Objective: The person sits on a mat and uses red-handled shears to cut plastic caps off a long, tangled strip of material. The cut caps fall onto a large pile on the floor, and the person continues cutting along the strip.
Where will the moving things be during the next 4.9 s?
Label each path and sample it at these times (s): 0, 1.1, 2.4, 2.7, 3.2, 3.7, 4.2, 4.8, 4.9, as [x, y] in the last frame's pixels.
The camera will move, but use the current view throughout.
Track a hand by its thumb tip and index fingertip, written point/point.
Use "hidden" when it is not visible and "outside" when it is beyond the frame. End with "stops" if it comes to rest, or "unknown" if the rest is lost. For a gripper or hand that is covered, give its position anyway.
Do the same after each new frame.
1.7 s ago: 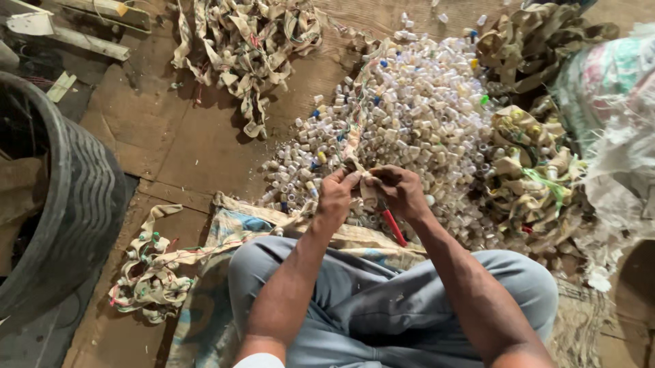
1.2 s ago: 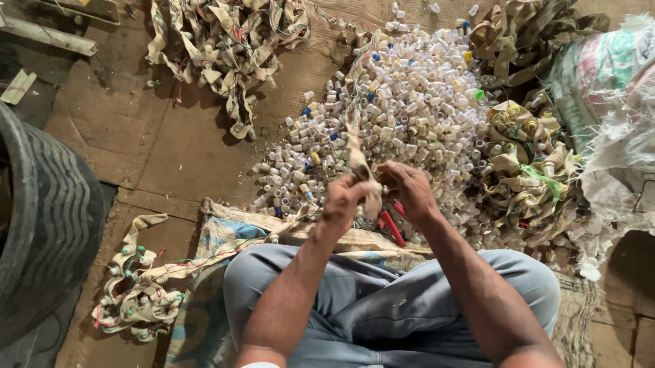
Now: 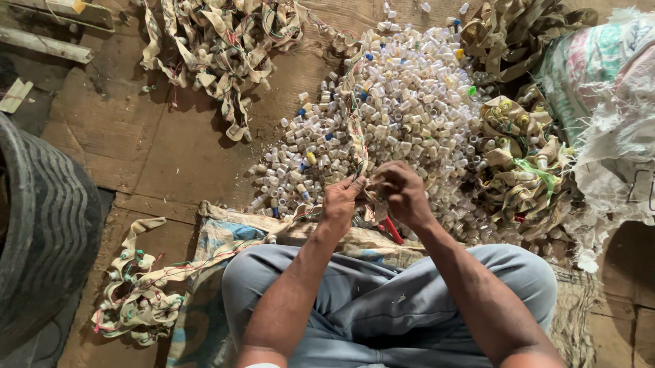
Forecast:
left hand: [363, 178]/[369, 179] [367, 180]/[370, 176] [360, 179]/[367, 184] [359, 176]/[358, 172] [362, 187]/[363, 185] [370, 191]/[371, 187] [362, 175]/[362, 178] stops
right hand: [382, 187]/[376, 179] [377, 183]/[375, 175] [380, 177]/[374, 177] [360, 209]/[362, 203] [382, 178]/[375, 169] [402, 170]/[394, 160] [373, 179]/[367, 179] [377, 182]/[376, 185] [389, 179]/[383, 176]

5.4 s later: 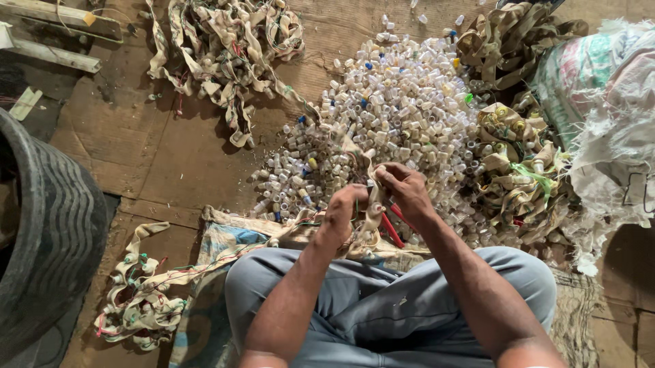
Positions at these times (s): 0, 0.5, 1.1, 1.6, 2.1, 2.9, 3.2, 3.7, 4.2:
long tangled beige strip with wires and caps: [374, 186] [366, 187] [366, 190] [371, 187] [368, 183] [359, 182] stops
left hand: [365, 191]/[371, 185] [361, 181]/[361, 181] [361, 183]/[358, 182] [377, 202]/[376, 200] [361, 187]/[360, 191] [360, 178]/[361, 182] [359, 178]/[356, 185] [359, 177]/[357, 184] [366, 187]/[370, 189]
right hand: [382, 174]/[376, 172] [369, 193]/[367, 182] [384, 178]/[380, 179] [377, 174]/[372, 176] [383, 174]/[382, 177] [370, 179]/[368, 183] [370, 185]/[373, 174] [373, 183]/[370, 177] [378, 176]/[374, 171]

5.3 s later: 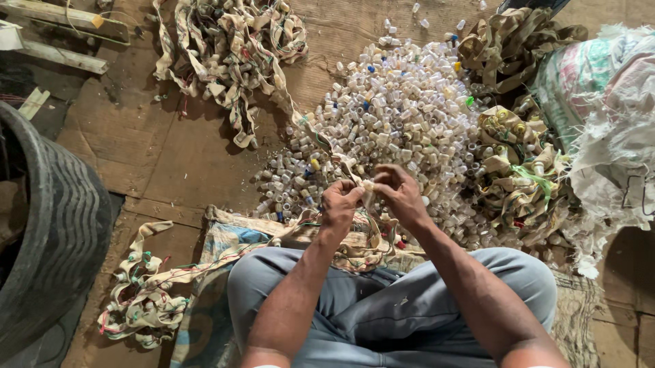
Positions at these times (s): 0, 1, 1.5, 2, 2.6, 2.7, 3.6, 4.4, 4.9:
long tangled beige strip with wires and caps: [366, 187] [367, 189] [367, 191] [365, 190] [372, 184] [370, 186] [363, 182] [363, 181] [346, 175]
left hand: [362, 187]/[361, 188] [371, 190]/[368, 189] [372, 196]/[366, 188] [370, 194]/[367, 188] [380, 205]/[379, 199] [371, 192]/[369, 193] [362, 184]/[360, 179] [360, 183]/[358, 180] [343, 177]/[346, 179]
right hand: [378, 187]/[377, 175] [380, 177]/[377, 180] [377, 187]/[375, 187] [382, 184]/[380, 179] [378, 174]/[373, 177] [381, 178]/[378, 174] [372, 182]/[372, 186] [376, 184]/[374, 174] [422, 163]/[417, 151]

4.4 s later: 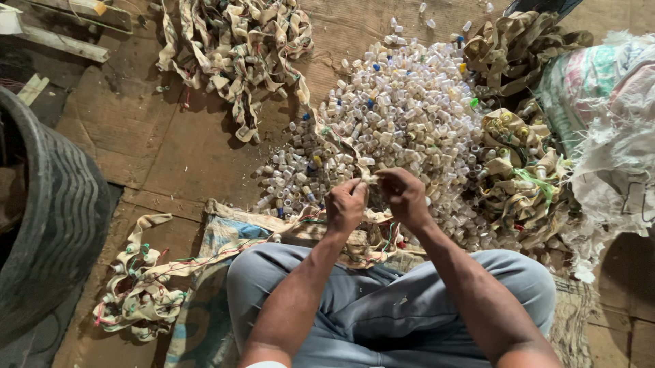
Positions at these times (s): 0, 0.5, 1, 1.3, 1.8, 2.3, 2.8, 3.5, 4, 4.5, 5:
long tangled beige strip with wires and caps: [365, 179] [348, 172] [368, 182] [367, 179] [365, 179] [368, 177] [369, 174] [360, 175] [364, 178] [366, 177] [373, 175]
left hand: [362, 181]/[360, 178] [345, 174]/[348, 176] [366, 186]/[363, 196] [363, 187]/[367, 193] [367, 182]/[366, 188] [370, 179]/[371, 184] [373, 182]/[374, 184] [363, 173]/[368, 178] [364, 178]/[366, 179] [365, 178]/[361, 174] [372, 183]/[381, 181]
right hand: [379, 183]/[377, 172] [424, 163]/[420, 150] [384, 174]/[381, 171] [385, 174]/[378, 175] [377, 180]/[374, 178] [384, 177]/[382, 174] [394, 170]/[397, 164] [362, 203]/[362, 190] [379, 177]/[374, 175] [378, 181]/[373, 167] [395, 172]/[393, 165]

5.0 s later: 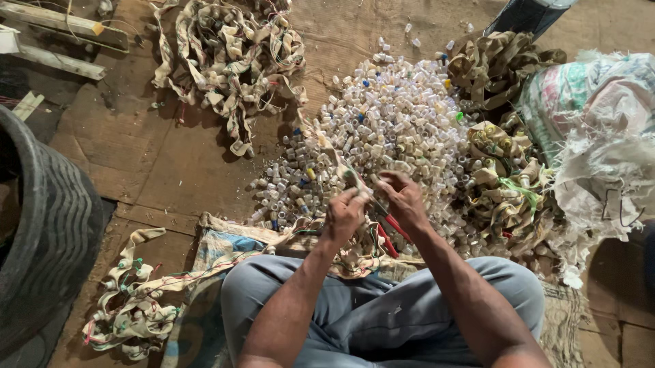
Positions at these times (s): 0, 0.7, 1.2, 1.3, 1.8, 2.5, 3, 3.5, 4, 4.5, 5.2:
left hand: [361, 198]/[370, 196] [350, 192]/[353, 189] [349, 198]/[361, 188] [354, 197]/[361, 187] [360, 201]/[358, 189] [360, 202]/[359, 191] [371, 218]/[378, 212] [357, 193]/[354, 191] [368, 205]/[371, 204] [356, 192]/[355, 187] [358, 197]/[352, 190]
right hand: [383, 187]/[381, 180] [365, 200]/[361, 182] [371, 194]/[371, 192] [371, 194]/[370, 194] [369, 189]/[367, 198] [372, 193]/[368, 192] [373, 184]/[364, 185] [365, 197]/[364, 192] [379, 188]/[381, 171] [364, 194]/[360, 192] [366, 195]/[364, 195]

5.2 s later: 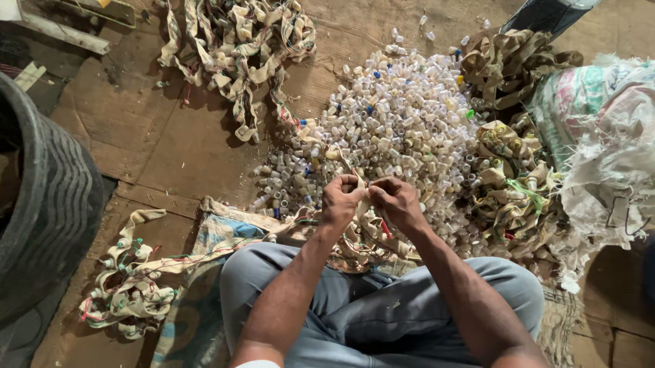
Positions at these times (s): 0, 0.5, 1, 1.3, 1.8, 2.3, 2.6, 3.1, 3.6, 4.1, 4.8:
left hand: [366, 190]/[359, 183] [365, 189]/[359, 181] [371, 204]/[373, 192] [367, 208]/[377, 192] [361, 192]/[364, 186] [361, 181]/[358, 183] [360, 181]/[357, 182] [360, 180]/[356, 182] [369, 200]/[377, 196] [367, 194]/[365, 197] [367, 183]/[367, 188]
right hand: [374, 189]/[372, 189] [377, 187]/[373, 186] [382, 183]/[377, 177] [387, 180]/[379, 169] [385, 185]/[384, 177] [373, 193]/[373, 187] [379, 188]/[380, 180] [395, 179]/[396, 168] [380, 184]/[368, 182] [388, 178]/[386, 172] [387, 187]/[379, 179]

